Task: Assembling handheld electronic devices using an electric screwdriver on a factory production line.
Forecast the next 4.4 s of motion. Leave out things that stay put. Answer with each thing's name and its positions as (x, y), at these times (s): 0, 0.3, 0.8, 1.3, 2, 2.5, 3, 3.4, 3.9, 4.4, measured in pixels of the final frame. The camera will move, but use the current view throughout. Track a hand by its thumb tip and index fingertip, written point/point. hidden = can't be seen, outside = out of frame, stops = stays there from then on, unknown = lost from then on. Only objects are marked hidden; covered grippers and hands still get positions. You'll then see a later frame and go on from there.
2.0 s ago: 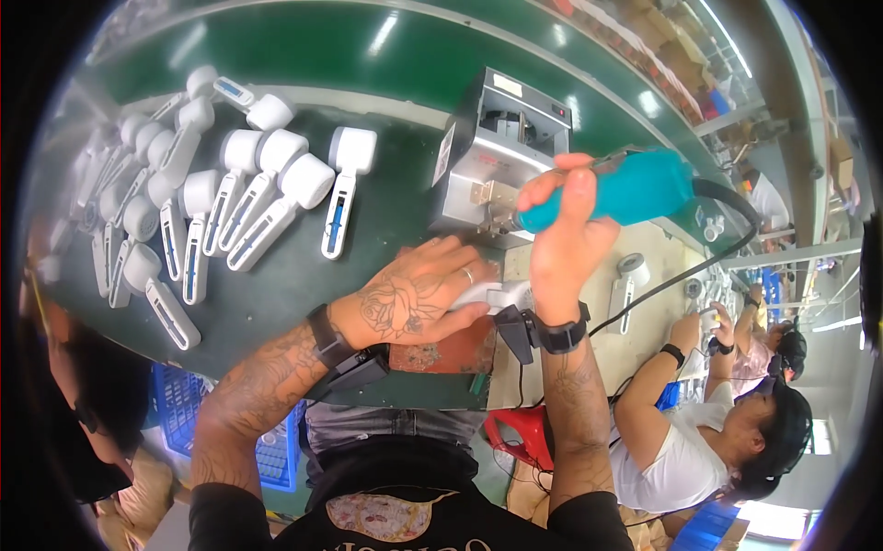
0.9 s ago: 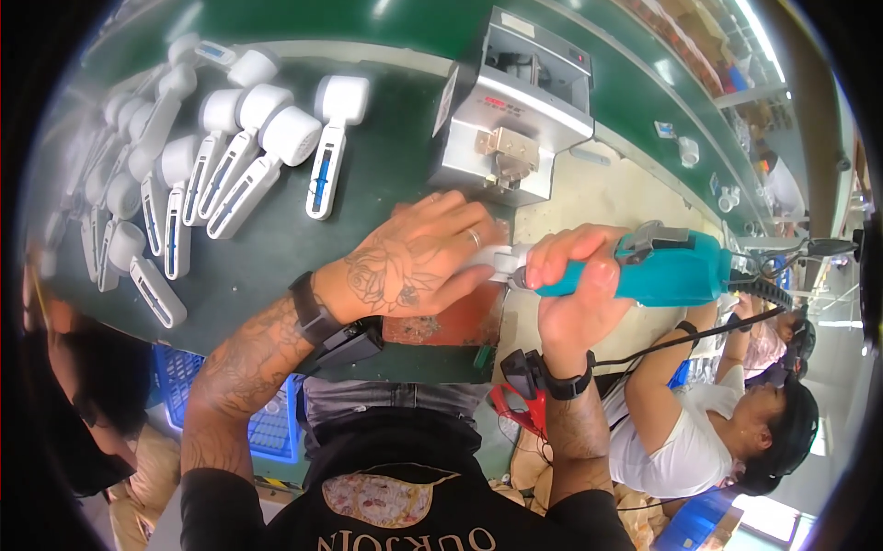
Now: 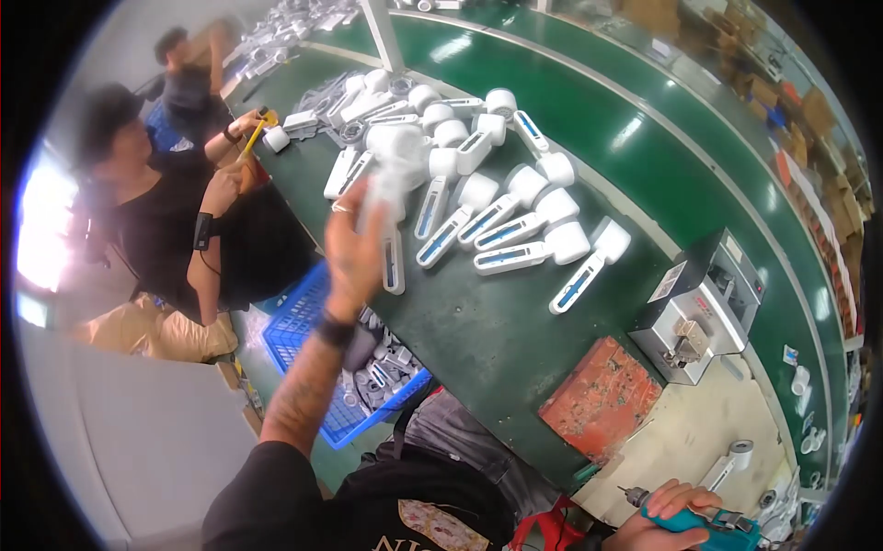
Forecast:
teal electric screwdriver: (697, 523) (692, 537) outside outside (726, 497) (729, 459) (729, 459) (729, 463) (729, 463) (760, 439)
white handheld fan: (386, 176) (322, 153) hidden hidden hidden hidden hidden hidden hidden hidden
white handheld fan: (727, 464) (727, 464) (727, 464) (718, 452) (646, 430) (635, 426) (633, 429) (634, 430) (633, 428) (645, 422)
left hand: (380, 203)/(371, 181) (317, 168)/(307, 156) (712, 470)/(717, 447) (709, 458)/(710, 440) (630, 429)/(649, 414) (626, 431)/(647, 412) (626, 429)/(634, 414) (625, 435)/(631, 415) (625, 433)/(635, 412) (634, 419)/(645, 398)
right hand: (707, 545)/(701, 493) outside/(685, 503) outside/(669, 532) outside/(677, 532) (725, 507)/(715, 457) (735, 468)/(721, 417) (735, 461)/(720, 416) (731, 459)/(718, 416) (727, 460)/(717, 417) (770, 442)/(749, 389)

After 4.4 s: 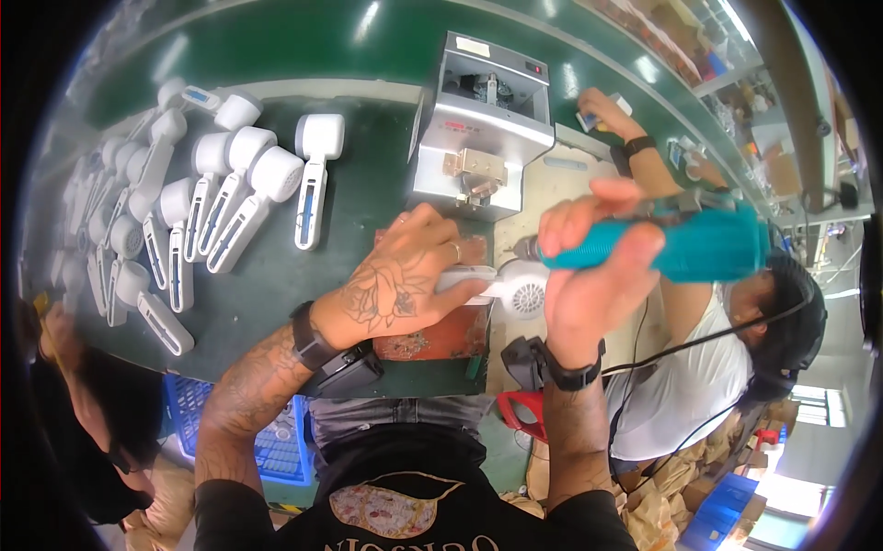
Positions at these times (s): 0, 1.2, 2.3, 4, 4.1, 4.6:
teal electric screwdriver: (651, 245) (598, 227) (567, 140) (634, 367) (623, 361) (645, 385)
white handheld fan: (493, 285) (474, 275) (468, 275) (305, 253) (240, 233) (52, 303)
left hand: (475, 292)/(472, 263) (470, 294)/(469, 260) (462, 288)/(472, 254) (307, 295)/(287, 260) (249, 279)/(228, 251) (91, 267)/(77, 269)
right hand: (670, 248)/(592, 188) (565, 221)/(537, 204) (522, 125)/(505, 132) (669, 386)/(634, 322) (658, 384)/(620, 323) (642, 419)/(630, 333)

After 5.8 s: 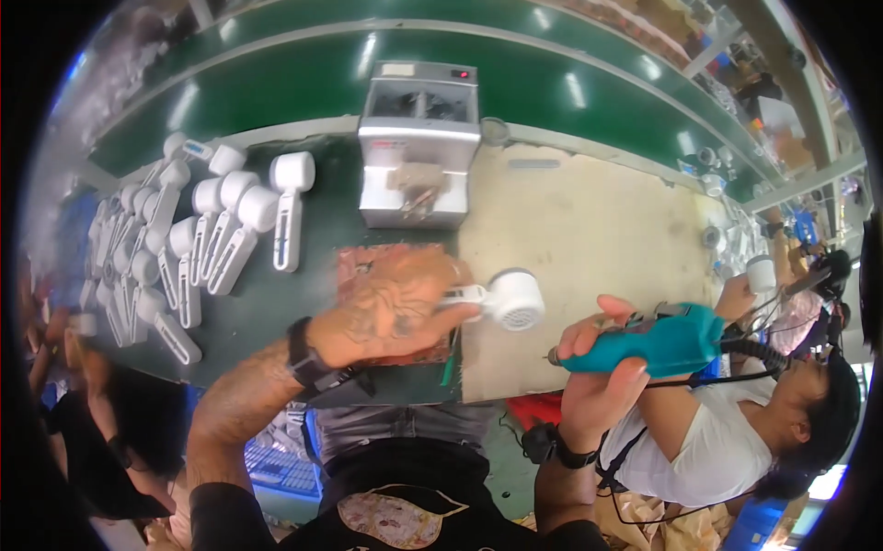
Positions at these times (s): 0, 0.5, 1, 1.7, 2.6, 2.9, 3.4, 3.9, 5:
teal electric screwdriver: (642, 346) (532, 154) (459, 128) (499, 199) (466, 126) (507, 196) (512, 236) (506, 233) (569, 389)
white handheld fan: (483, 298) (420, 270) (397, 267) (402, 267) (398, 268) (401, 269) (400, 268) (398, 265) (121, 217)
left hand: (470, 306)/(469, 282) (424, 296)/(431, 253) (422, 294)/(427, 251) (424, 294)/(424, 253) (416, 294)/(424, 255) (412, 283)/(425, 252) (413, 282)/(421, 254) (415, 282)/(424, 250) (123, 249)/(105, 241)
right hand: (646, 365)/(608, 300) (509, 155)/(470, 135) (424, 126)/(420, 137) (458, 201)/(455, 197) (425, 120)/(419, 128) (467, 186)/(458, 181) (477, 245)/(469, 218) (459, 249)/(458, 238) (560, 418)/(520, 352)

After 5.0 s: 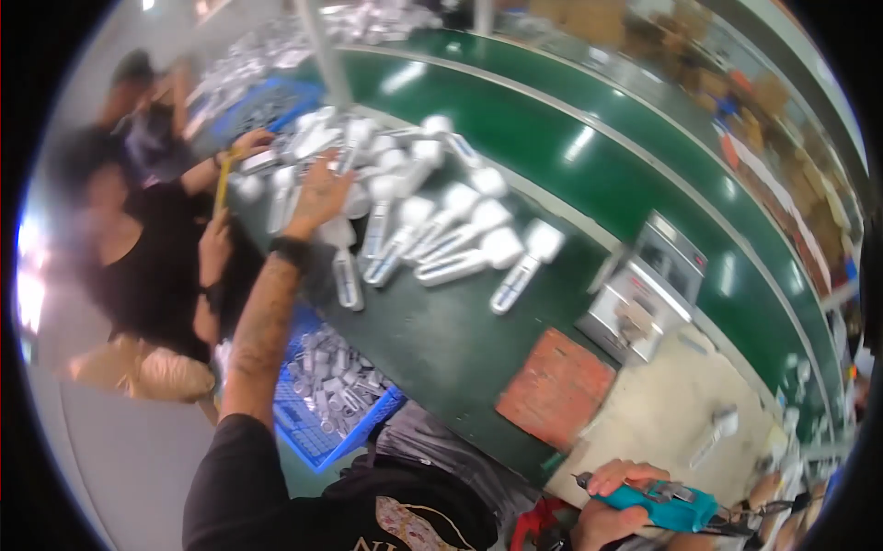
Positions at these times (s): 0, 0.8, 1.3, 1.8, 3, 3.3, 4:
teal electric screwdriver: (653, 501) outside (690, 495) (713, 324) (678, 385) (677, 380) (704, 297)
white handheld fan: (715, 437) (711, 414) (609, 410) (589, 395) (578, 391) stops
left hand: (334, 171)/(319, 149) (712, 430)/(707, 408) (597, 407)/(598, 389) (574, 403)/(588, 379) (572, 400)/(593, 369) stops
right hand: (642, 515)/(633, 466) outside/(642, 524) (689, 503)/(668, 460) (706, 306)/(683, 287) (647, 371)/(637, 363) (641, 367)/(631, 362) (690, 278)/(675, 273)

